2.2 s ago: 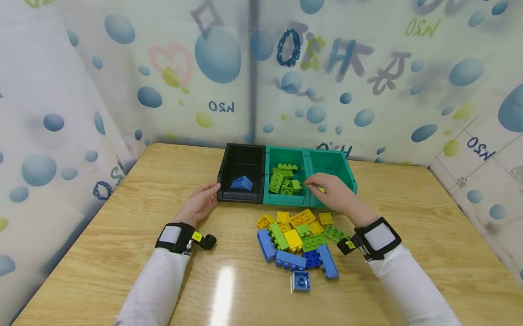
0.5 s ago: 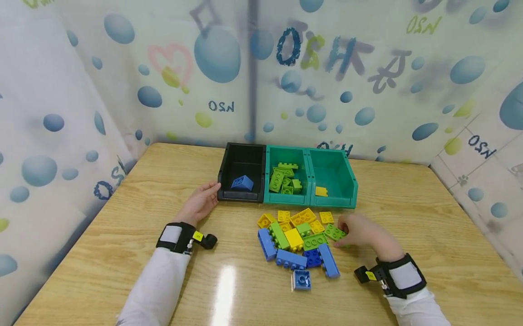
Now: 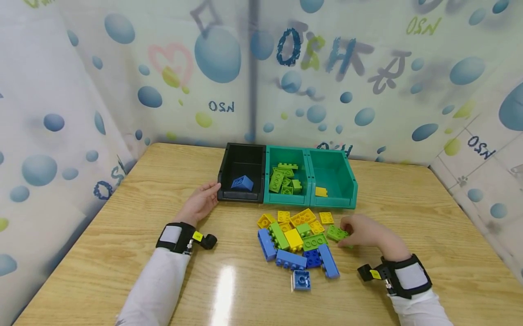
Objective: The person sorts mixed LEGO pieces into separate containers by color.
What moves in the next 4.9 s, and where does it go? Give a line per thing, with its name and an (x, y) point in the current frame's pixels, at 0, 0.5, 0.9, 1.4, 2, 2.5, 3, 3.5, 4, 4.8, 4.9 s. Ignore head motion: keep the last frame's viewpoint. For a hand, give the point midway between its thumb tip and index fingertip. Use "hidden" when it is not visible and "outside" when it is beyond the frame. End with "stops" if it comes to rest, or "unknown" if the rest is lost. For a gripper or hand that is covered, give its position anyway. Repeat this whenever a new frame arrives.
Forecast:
long green brick: (338, 235) (341, 231) (335, 219) (306, 188) (283, 180) (281, 185) stops
right hand: (336, 241) (337, 237) (330, 224) (301, 191) (278, 183) (279, 188) (278, 185) (299, 187) (315, 205) (316, 217) (315, 218)

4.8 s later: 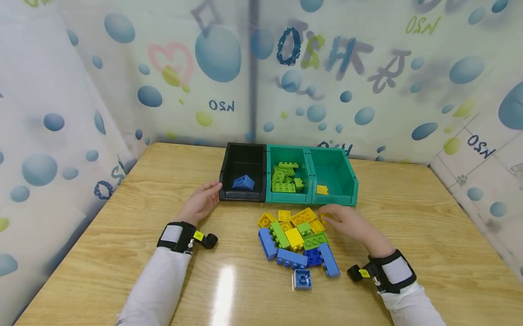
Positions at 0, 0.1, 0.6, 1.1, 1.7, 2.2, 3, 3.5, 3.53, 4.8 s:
small yellow square brick: (325, 218) (325, 219) (329, 220) (332, 223) (331, 216) (324, 188) (324, 184) (323, 184) (323, 185) (323, 189)
right hand: (316, 216) (316, 217) (318, 223) (322, 227) (321, 218) (318, 187) (313, 185) (313, 185) (313, 185) (322, 185)

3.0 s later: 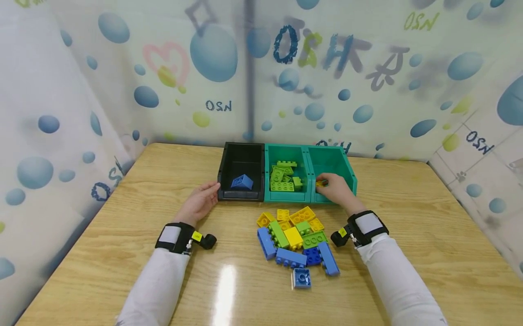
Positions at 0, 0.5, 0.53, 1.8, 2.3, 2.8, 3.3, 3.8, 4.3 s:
right hand: (312, 184) (312, 184) (312, 184) (321, 184) (326, 188) (330, 194) (312, 232) (311, 261) (312, 260)

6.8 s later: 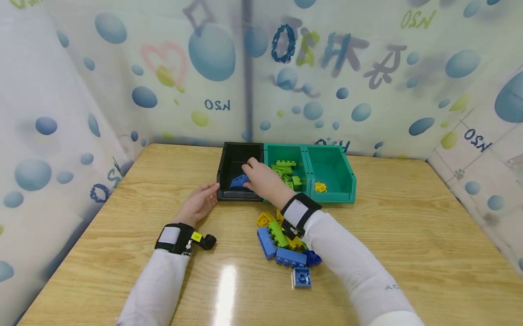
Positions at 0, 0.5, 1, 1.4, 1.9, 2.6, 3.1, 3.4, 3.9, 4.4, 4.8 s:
right hand: (239, 177) (242, 176) (242, 184) (241, 184) (263, 177) (285, 199) (295, 220) (296, 229) (295, 230) (296, 224) (298, 220)

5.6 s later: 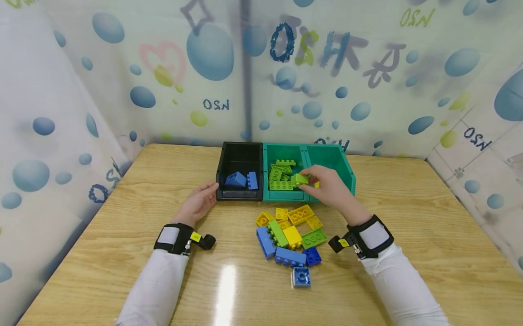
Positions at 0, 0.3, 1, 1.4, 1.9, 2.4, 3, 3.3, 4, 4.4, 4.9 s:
small green square brick: (302, 179) (293, 171) (287, 175) stops
right hand: (295, 182) (287, 174) (279, 179) (281, 179) (281, 176) (293, 180) (300, 201) (299, 209) (297, 216) stops

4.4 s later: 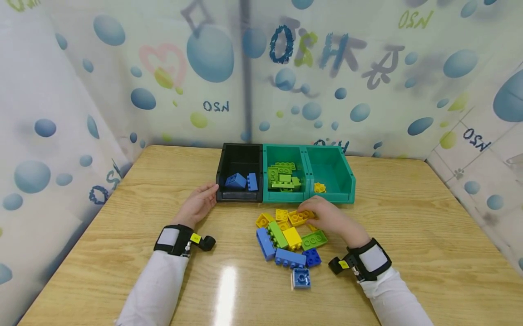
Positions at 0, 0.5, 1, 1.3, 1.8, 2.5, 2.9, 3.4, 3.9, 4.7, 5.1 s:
long yellow brick: (302, 216) (301, 216) (308, 203) (321, 187) (329, 180) (326, 182) (326, 182) (329, 179) (322, 173) stops
right hand: (297, 217) (296, 217) (305, 205) (316, 190) (327, 183) (326, 190) (326, 189) (324, 192) (323, 188) (305, 221) (303, 226)

